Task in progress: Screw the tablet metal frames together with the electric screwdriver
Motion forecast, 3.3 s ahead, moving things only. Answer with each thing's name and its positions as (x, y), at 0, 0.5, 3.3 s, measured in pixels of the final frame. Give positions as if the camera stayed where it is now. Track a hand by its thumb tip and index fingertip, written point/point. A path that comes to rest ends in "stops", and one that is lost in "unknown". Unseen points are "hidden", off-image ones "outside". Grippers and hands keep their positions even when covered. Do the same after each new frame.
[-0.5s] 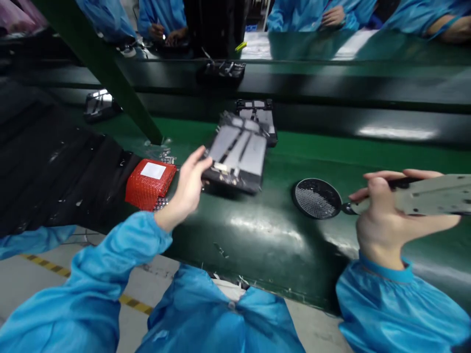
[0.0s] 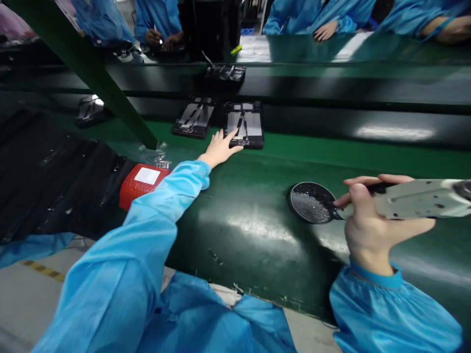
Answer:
black tablet frame with silver panel: (244, 125) (257, 181) (259, 194)
left hand: (240, 145)/(234, 128) (240, 210)/(240, 188) (237, 219)/(237, 203)

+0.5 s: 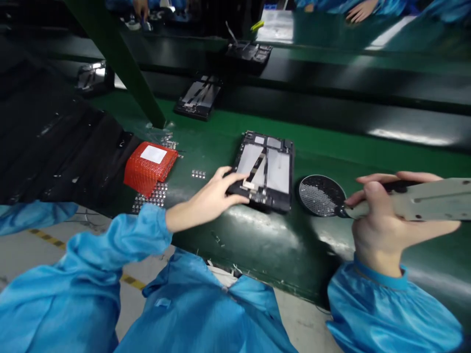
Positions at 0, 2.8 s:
black tablet frame with silver panel: (265, 170) (270, 183)
left hand: (246, 197)/(248, 174) (242, 205)/(244, 189)

